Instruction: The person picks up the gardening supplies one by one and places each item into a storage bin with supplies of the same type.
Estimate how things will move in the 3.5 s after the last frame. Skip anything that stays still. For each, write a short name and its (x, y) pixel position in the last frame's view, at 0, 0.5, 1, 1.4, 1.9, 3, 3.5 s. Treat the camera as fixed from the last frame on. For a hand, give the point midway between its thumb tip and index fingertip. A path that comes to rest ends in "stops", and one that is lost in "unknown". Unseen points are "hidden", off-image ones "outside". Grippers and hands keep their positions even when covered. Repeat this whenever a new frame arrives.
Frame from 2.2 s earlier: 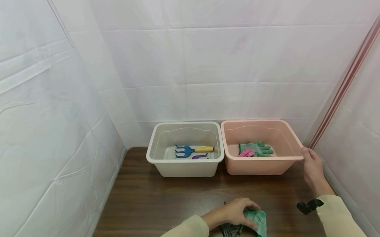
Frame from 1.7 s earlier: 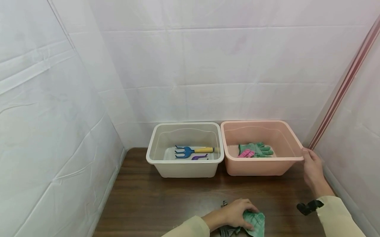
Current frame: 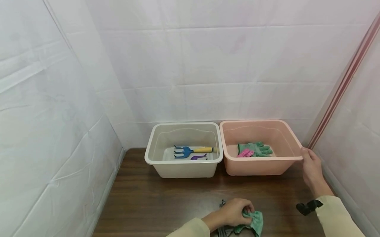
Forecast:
green gardening glove: (254, 221) (254, 212) (255, 199) (251, 189) (246, 183) (246, 177) hidden
left hand: (246, 211) (247, 201) (247, 189) (242, 180) (238, 174) (238, 167) unknown

